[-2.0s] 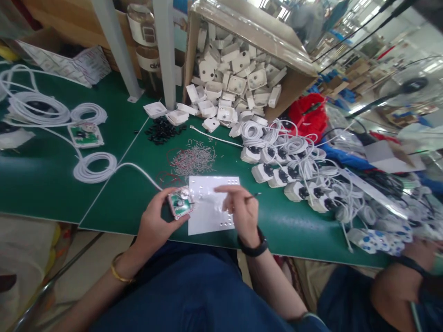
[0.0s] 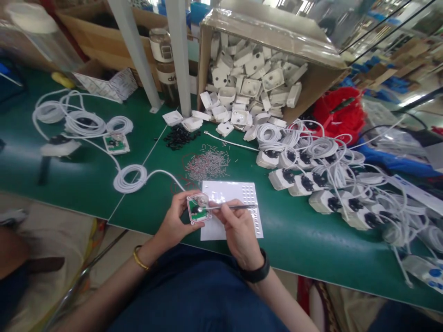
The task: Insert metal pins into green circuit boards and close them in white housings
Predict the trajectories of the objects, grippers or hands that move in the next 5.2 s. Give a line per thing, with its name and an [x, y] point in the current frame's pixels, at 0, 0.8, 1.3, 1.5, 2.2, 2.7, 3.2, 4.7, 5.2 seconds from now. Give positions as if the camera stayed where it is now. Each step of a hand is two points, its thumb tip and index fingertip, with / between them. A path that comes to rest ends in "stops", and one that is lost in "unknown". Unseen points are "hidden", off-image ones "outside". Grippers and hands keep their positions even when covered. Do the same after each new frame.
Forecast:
white plastic housing cover: [225, 129] [225, 129] [225, 129] [225, 129] [225, 129] [225, 129] [222, 128] [242, 188] [220, 203]
metal tweezers: [232, 207] [233, 206] [233, 204] [233, 203] [233, 203] [223, 216] hidden hidden hidden
left hand: [204, 224]/[194, 195] [203, 224]/[193, 194] [204, 225]/[193, 195] [203, 225]/[193, 195] [203, 224]/[194, 195] [200, 219]/[201, 207] [200, 219]/[200, 195] [205, 219]/[194, 190] [210, 215]/[206, 194]
right hand: [225, 206]/[226, 209] [217, 205]/[219, 206] [217, 204]/[221, 205] [216, 204]/[219, 205] [215, 205]/[217, 205] [219, 210]/[220, 209] [219, 123]/[232, 121] [245, 186]/[233, 177] [217, 203]/[211, 189]

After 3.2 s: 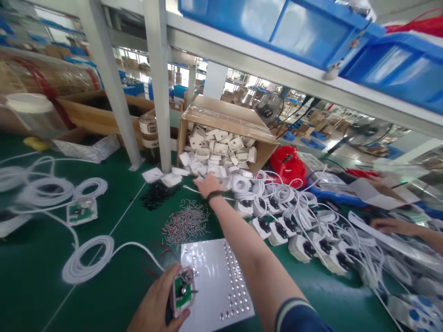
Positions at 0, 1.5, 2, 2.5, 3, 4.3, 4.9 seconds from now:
white housing with green circuit board and cable: [183, 290] [176, 286] [182, 286] [174, 284] [174, 277] [178, 273] [178, 274]
white plastic housing cover: [200, 182] [221, 251] [198, 278] [186, 276] [182, 281] stops
left hand: [178, 303]/[179, 267] [184, 305]/[171, 264] [189, 297]/[185, 267] [183, 296]/[180, 262] [177, 271]/[180, 265] [170, 288]/[177, 258] [171, 291]/[178, 257]
right hand: [197, 179]/[209, 177] [224, 250]/[212, 238] [197, 279]/[190, 259] [181, 294]/[189, 253] unknown

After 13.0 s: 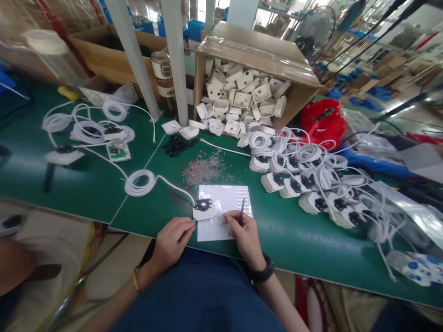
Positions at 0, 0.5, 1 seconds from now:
metal tweezers: [242, 212] [232, 214] [218, 222]
right hand: [227, 215]/[224, 216] [220, 215]/[219, 215] [220, 222]/[212, 223]

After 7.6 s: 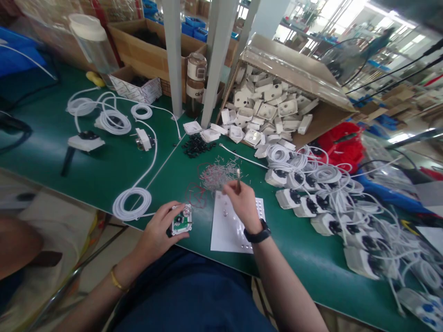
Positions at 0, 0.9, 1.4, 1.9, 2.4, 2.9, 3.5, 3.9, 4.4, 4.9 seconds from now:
white housing with green circuit board and cable: [181, 220] [189, 215] [194, 213] [198, 212] [201, 212] [197, 214] [198, 214] [197, 217] [199, 215] [200, 217]
metal tweezers: [239, 181] [313, 235] [324, 243] [307, 235] [246, 254] [204, 219] [210, 197] [203, 192] [195, 195] [193, 188]
thin red loop: hidden hidden hidden hidden [226, 239] [195, 240] hidden hidden hidden hidden
left hand: [184, 230]/[184, 206] [195, 224]/[187, 196] unknown
right hand: [221, 186]/[222, 192] [294, 234]/[294, 244] [309, 240]/[312, 244] [307, 244]/[304, 244] [243, 253]/[236, 255] [200, 224]/[200, 228] [208, 204]/[209, 208] [203, 201]/[203, 204] [197, 199]/[197, 202] [194, 203]/[203, 201]

